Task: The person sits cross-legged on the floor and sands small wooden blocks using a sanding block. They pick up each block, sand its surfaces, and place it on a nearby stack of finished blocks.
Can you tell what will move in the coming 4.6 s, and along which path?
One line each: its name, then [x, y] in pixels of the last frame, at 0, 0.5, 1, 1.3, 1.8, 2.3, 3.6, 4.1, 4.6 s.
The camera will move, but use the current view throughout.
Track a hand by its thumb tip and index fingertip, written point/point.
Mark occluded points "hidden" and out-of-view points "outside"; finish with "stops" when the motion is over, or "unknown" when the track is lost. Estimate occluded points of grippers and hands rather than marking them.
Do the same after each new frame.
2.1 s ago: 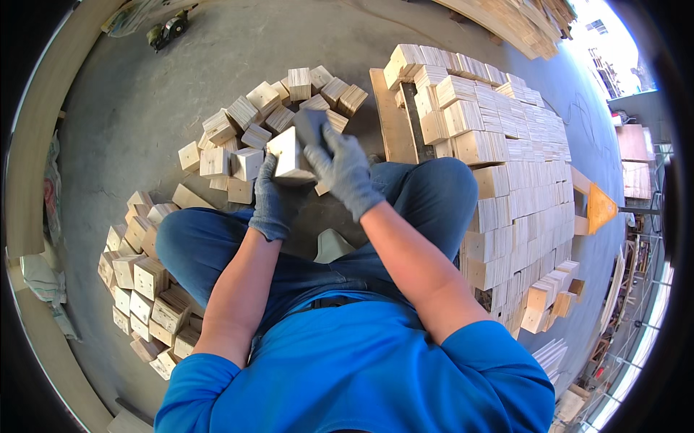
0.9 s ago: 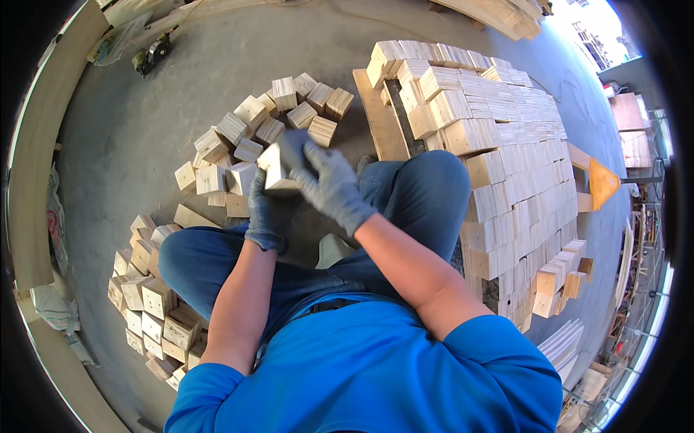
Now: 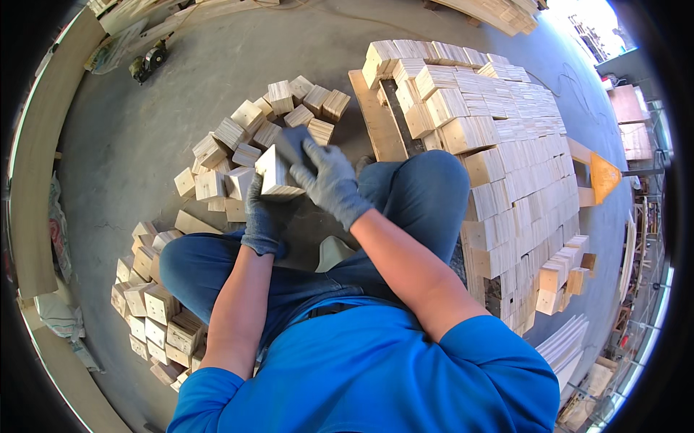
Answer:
dark gray sanding block: [297, 152] [281, 178] [325, 139] [309, 154] [301, 165] [308, 160] [327, 154] [316, 166] [318, 164]
pale plywood block: [279, 172] [261, 170] [294, 178] [282, 180] [281, 185] [290, 186] [293, 188] [276, 173] [293, 181]
left hand: [255, 174]/[281, 165] [241, 175]/[267, 164] [267, 174]/[290, 165] [250, 172]/[274, 163] [254, 175]/[277, 169] [268, 181]/[282, 171] [265, 189]/[284, 170] [265, 182]/[267, 162] [286, 192]/[272, 160]
right hand: [295, 170]/[307, 143] [283, 200]/[292, 168] [325, 132]/[324, 129] [313, 149]/[308, 143] [302, 172]/[305, 154] [306, 164]/[307, 154] [325, 146]/[324, 147] [321, 155]/[314, 155] [325, 155]/[318, 156]

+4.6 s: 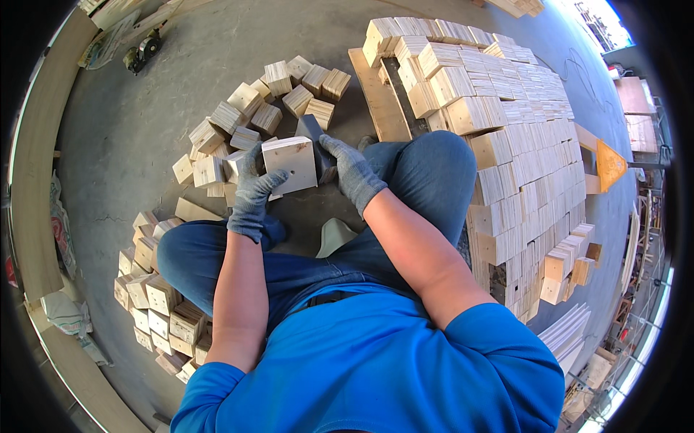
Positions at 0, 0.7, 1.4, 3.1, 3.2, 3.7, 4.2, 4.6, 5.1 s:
dark gray sanding block: [316, 146] [314, 145] [291, 155] [299, 140] [289, 163] [323, 121] [325, 129] [285, 157] [325, 140]
pale plywood block: [290, 165] [280, 150] [253, 159] [279, 166] [266, 165] [290, 178] [284, 168] [281, 168] [277, 163]
left hand: [282, 176]/[267, 143] [262, 164]/[255, 138] [232, 155]/[245, 148] [252, 158]/[274, 152] [243, 157]/[266, 150] [263, 166]/[285, 158] [291, 178]/[266, 143] [301, 183]/[270, 144] [277, 168]/[251, 143]
right hand: [323, 136]/[315, 137] [322, 135]/[309, 139] [290, 159]/[296, 140] [297, 154]/[309, 129] [293, 180]/[302, 149] [318, 122]/[329, 111] [322, 128]/[326, 119] [295, 166]/[296, 138] [322, 139]/[327, 132]

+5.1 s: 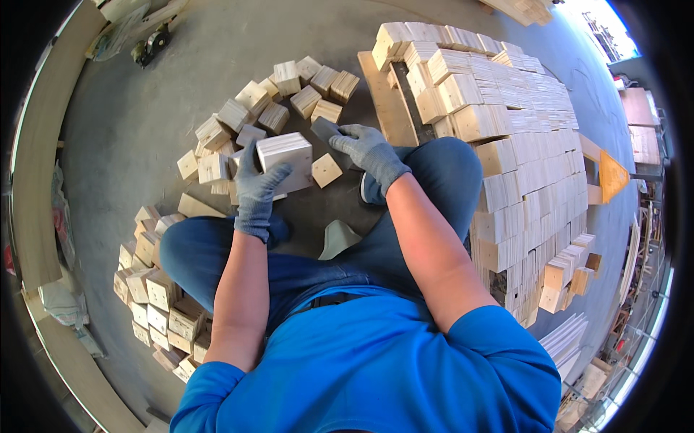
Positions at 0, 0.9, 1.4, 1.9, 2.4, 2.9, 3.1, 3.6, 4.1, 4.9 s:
dark gray sanding block: [334, 142] [411, 90] [475, 94] [468, 110] [469, 106] [455, 103] [445, 104] [425, 104] [434, 112] [373, 101]
pale plywood block: [285, 162] [304, 102] [453, 21] [490, 54] [494, 56] [489, 53] stops
plywood block with dark stripes: [326, 170] [326, 170] [326, 170] [326, 170] [326, 170] [326, 170] [326, 170] [326, 170] [325, 172] [309, 169]
left hand: [285, 167]/[260, 141] [284, 105]/[288, 98] [449, 22]/[440, 10] [481, 58]/[474, 37] [491, 57]/[477, 51] [344, 43]/[330, 41] [276, 122]/[274, 126] [310, 195]/[290, 162] [324, 186]/[318, 162] [311, 178]/[298, 163]
right hand: [331, 140]/[336, 133] [425, 94]/[405, 78] [509, 115]/[458, 92] [505, 129]/[446, 111] [506, 126]/[446, 106] [486, 115]/[452, 101] [478, 111]/[441, 102] [456, 101]/[425, 104] [453, 101]/[430, 108] [385, 95]/[374, 95]

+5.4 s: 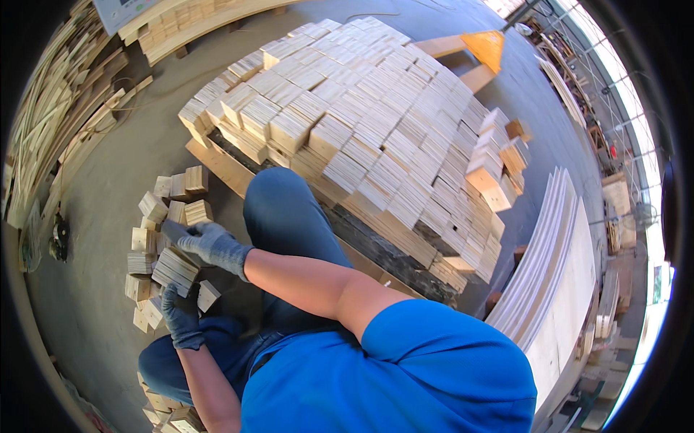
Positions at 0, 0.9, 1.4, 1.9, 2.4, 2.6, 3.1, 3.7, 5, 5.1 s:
dark gray sanding block: [185, 241] [187, 252] [190, 246] [190, 257] [171, 223] [164, 258] [167, 231] [173, 222] [165, 258] [168, 227]
left hand: [169, 286]/[170, 269] [158, 296]/[175, 263] [159, 286]/[173, 257] [155, 279]/[169, 257] [166, 274]/[184, 256] [162, 278]/[176, 257] stops
right hand: [181, 243]/[184, 236] [190, 247]/[186, 246] [191, 243]/[190, 239] [194, 274]/[190, 240] [170, 234]/[171, 209] [170, 272]/[162, 242] [168, 243]/[167, 219] [174, 236]/[174, 211] [177, 273]/[161, 250] [171, 240]/[170, 214]

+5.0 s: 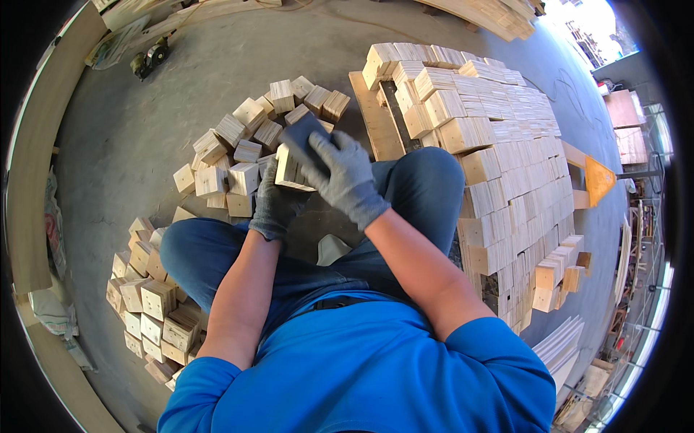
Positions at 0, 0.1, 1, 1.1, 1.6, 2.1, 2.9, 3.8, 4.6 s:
dark gray sanding block: [310, 146] [328, 125] [321, 161] [325, 158] [319, 170] [340, 159] [325, 163] [325, 138] [317, 168]
left hand: [271, 158]/[298, 153] [275, 158]/[299, 154] [273, 161]/[293, 160] [275, 162]/[288, 159] [267, 162]/[284, 155] [268, 159]/[285, 155] [271, 160]/[288, 157] [281, 164]/[298, 157] [265, 164]/[287, 156]
right hand: [309, 168]/[315, 138] [323, 136]/[337, 115] [325, 159]/[323, 149] [327, 155]/[328, 146] [316, 187]/[330, 157] [341, 167]/[350, 148] [325, 166]/[332, 148] [322, 137]/[330, 128] [318, 177]/[327, 152]

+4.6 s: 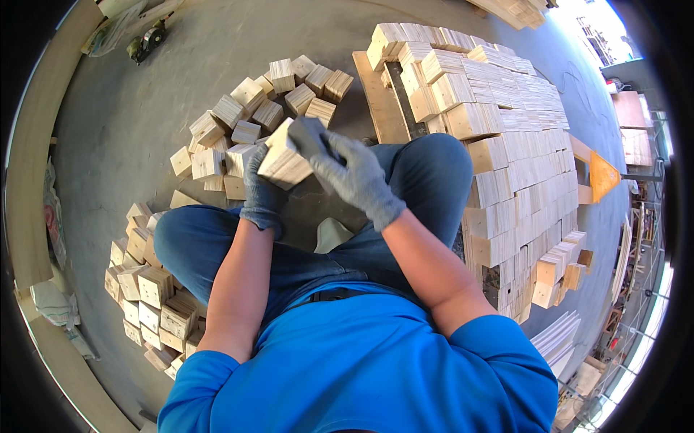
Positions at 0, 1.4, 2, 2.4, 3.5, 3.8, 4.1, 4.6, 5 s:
dark gray sanding block: [314, 152] [340, 132] [333, 136] [327, 140] [320, 146] [328, 139] [320, 139] [319, 143] [311, 155]
left hand: [260, 147]/[284, 138] [269, 146]/[290, 138] [252, 145]/[284, 134] [245, 142]/[275, 132] [264, 147]/[281, 140] stops
right hand: [315, 161]/[325, 134] [336, 130]/[344, 122] [336, 129]/[333, 125] [328, 136]/[326, 131] [319, 144]/[323, 134] [327, 139]/[334, 127] [319, 140]/[327, 129] [319, 143]/[326, 131] [313, 158]/[320, 138]

